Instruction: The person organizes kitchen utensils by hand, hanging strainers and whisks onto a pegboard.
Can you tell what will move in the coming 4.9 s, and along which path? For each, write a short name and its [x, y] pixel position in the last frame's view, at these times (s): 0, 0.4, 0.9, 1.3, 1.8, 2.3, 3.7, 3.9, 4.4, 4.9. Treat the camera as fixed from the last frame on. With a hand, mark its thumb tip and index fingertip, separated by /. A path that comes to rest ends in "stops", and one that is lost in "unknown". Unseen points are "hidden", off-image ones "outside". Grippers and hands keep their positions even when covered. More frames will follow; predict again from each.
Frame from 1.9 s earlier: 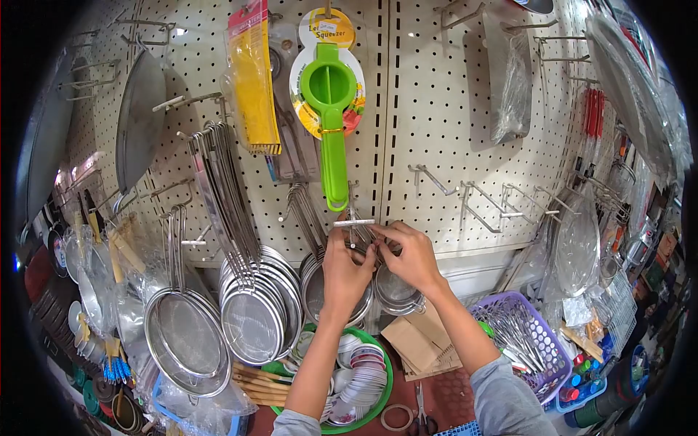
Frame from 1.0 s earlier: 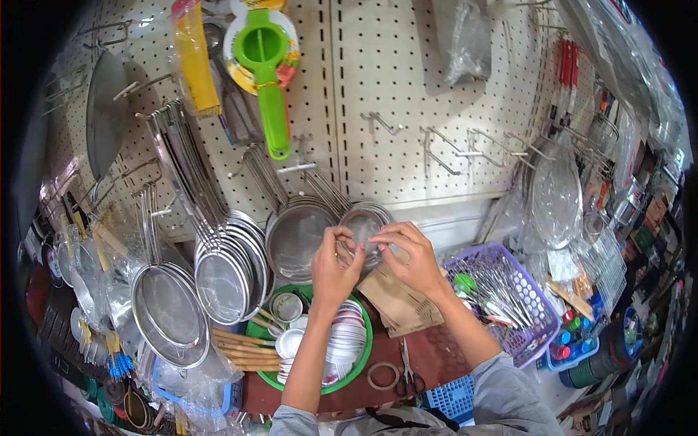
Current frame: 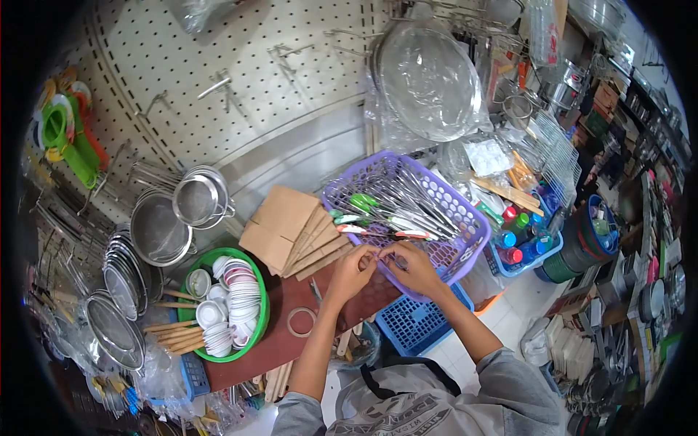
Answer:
small steel mesh strainer: hidden hidden [402, 258] [402, 241] [402, 253] [374, 272] [245, 293] [217, 270] [187, 229] [189, 202]
left hand: [376, 261]/[378, 253] [402, 250]/[404, 245] [396, 244]/[396, 241] [397, 239]/[392, 242] [393, 237]/[392, 241] [370, 270]/[355, 249] [202, 275]/[181, 256] [171, 249]/[145, 228] [138, 209]/[120, 195] [142, 192]/[120, 178]
right hand: [388, 264]/[384, 255] [408, 263]/[402, 250] [409, 265]/[408, 261] [410, 229]/[409, 234] [415, 254]/[414, 251] [387, 248]/[385, 238] [210, 272]/[199, 257] [180, 249]/[166, 230] [145, 210]/[128, 192] [145, 186]/[134, 170]

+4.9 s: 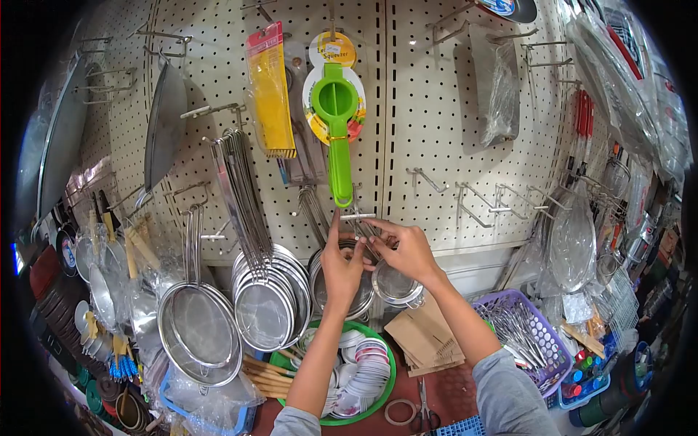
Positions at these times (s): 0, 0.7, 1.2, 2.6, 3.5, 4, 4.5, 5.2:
left hand: [361, 243]/[338, 211] [367, 245]/[348, 220] [372, 258]/[345, 226] [513, 368]/[516, 362] [515, 356]/[515, 355] [514, 357]/[514, 355] [514, 358]/[512, 357] [519, 359]/[530, 343]
right hand: [375, 241]/[367, 218] [381, 242]/[371, 218] [393, 255]/[385, 236] [518, 375]/[516, 364] [526, 362]/[528, 347] [523, 358]/[523, 348] [525, 358]/[525, 347] [522, 363]/[519, 355]

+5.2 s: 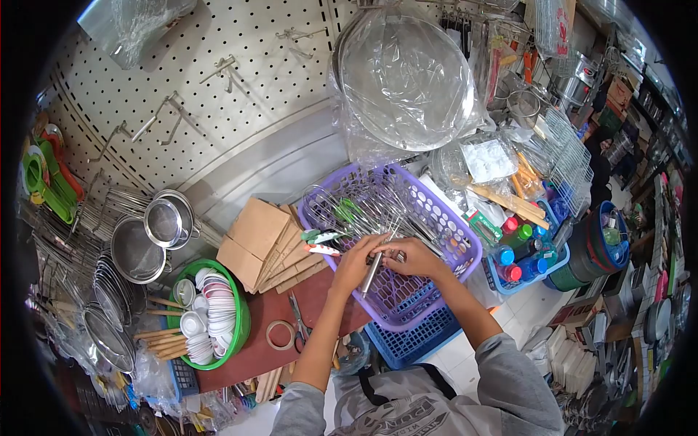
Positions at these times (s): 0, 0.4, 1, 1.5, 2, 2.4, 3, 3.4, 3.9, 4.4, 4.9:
steel balloon whisk: [381, 251] [377, 254] [278, 250] [222, 277] [163, 235] [159, 209] [161, 207] [172, 208] [178, 182] [179, 164] [181, 163]
left hand: [380, 258]/[388, 233] [374, 258]/[373, 247] [271, 268]/[270, 252] [195, 286]/[183, 279] [103, 211]/[96, 193] [96, 181]/[85, 162] [95, 176]/[86, 157] [103, 173]/[95, 155] [114, 160]/[105, 146] [121, 148]/[109, 132] [129, 146]/[114, 128]
right hand: [385, 263]/[375, 253] [369, 265]/[364, 251] [251, 268]/[242, 229] [159, 277]/[143, 233] [104, 226]/[82, 186] [103, 190]/[81, 155] [103, 186]/[81, 152] [111, 184]/[91, 149] [121, 166]/[105, 142] [130, 150]/[107, 127] [137, 149]/[115, 123]

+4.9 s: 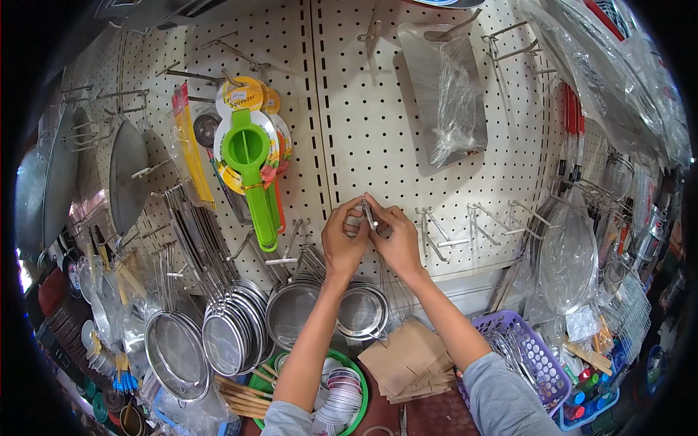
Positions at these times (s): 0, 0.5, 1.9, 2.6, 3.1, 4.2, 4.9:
steel balloon whisk: hidden hidden [490, 372] [498, 377] [503, 372] [402, 390] [382, 360]
left hand: [366, 225]/[359, 195] [369, 247]/[356, 223] [508, 387]/[511, 380] [506, 389]/[515, 375] [507, 388]/[516, 376] [418, 393]/[408, 366] [378, 360]/[354, 325]
right hand: [372, 233]/[367, 193] [378, 256]/[382, 217] [507, 397]/[514, 377] [515, 392]/[512, 375] [516, 384]/[524, 362] [435, 398]/[431, 370] [374, 349]/[377, 315]

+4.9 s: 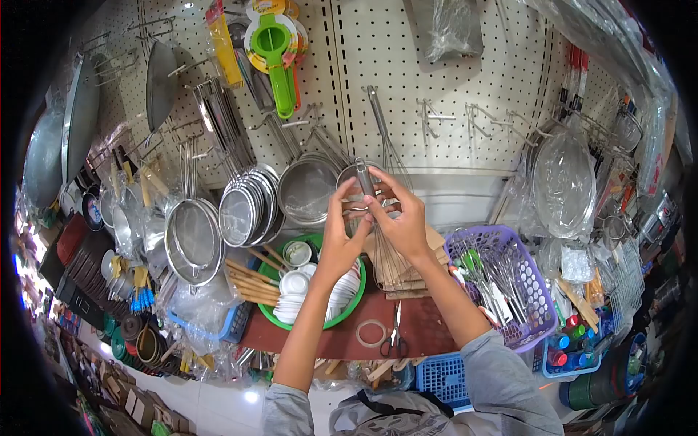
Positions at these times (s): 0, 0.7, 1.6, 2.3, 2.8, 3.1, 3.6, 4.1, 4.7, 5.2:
steel balloon whisk: [377, 229] [386, 176] [395, 161] [395, 155] [392, 150] stops
steel balloon whisk: hidden hidden hidden hidden hidden hidden hidden [478, 281] [481, 282] [493, 280]
left hand: [371, 216]/[352, 180] [370, 122]/[364, 96] [374, 112]/[361, 88] [375, 115]/[364, 90] [391, 158]/[383, 131] [429, 221]/[429, 206] [483, 292]/[485, 291] [484, 304]/[486, 299] [481, 304]/[490, 285] [488, 292]/[495, 279]
right hand: [367, 200]/[371, 167] [374, 130]/[378, 96] [376, 118]/[372, 87] [380, 120]/[376, 91] [391, 173]/[389, 139] [420, 239]/[421, 216] [490, 300]/[489, 288] [483, 308]/[492, 295] [485, 305]/[487, 292] [495, 295]/[494, 281]

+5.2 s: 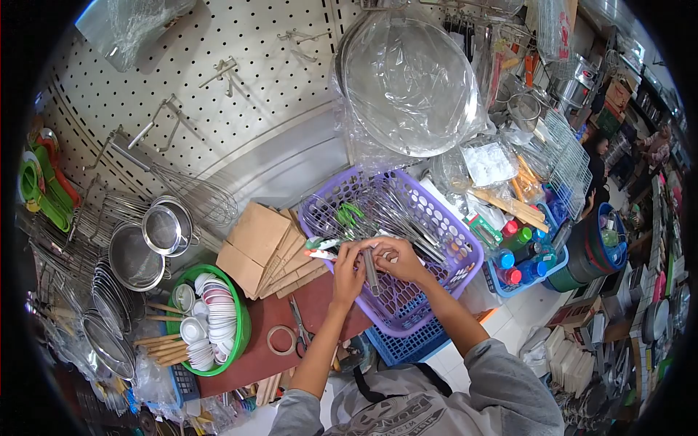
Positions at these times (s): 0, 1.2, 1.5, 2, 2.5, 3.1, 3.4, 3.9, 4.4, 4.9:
steel balloon whisk: [364, 244] [280, 263] [254, 287] [226, 294] [174, 241] [163, 201] [166, 188] stops
left hand: [367, 258]/[367, 241] [250, 257]/[246, 239] [229, 289]/[211, 264] [204, 301]/[184, 275] [134, 237]/[101, 205] [123, 192]/[96, 162] [126, 178]/[102, 153] [127, 171]/[103, 150] [135, 186]/[110, 167] [230, 244]/[223, 234]
right hand: [374, 261]/[364, 247] [308, 292]/[298, 276] [252, 291]/[240, 263] [180, 289]/[162, 256] [119, 228]/[102, 197] [109, 181]/[96, 155] [114, 170]/[102, 146] [115, 164]/[103, 143] [129, 178]/[114, 154] [244, 258]/[236, 235]

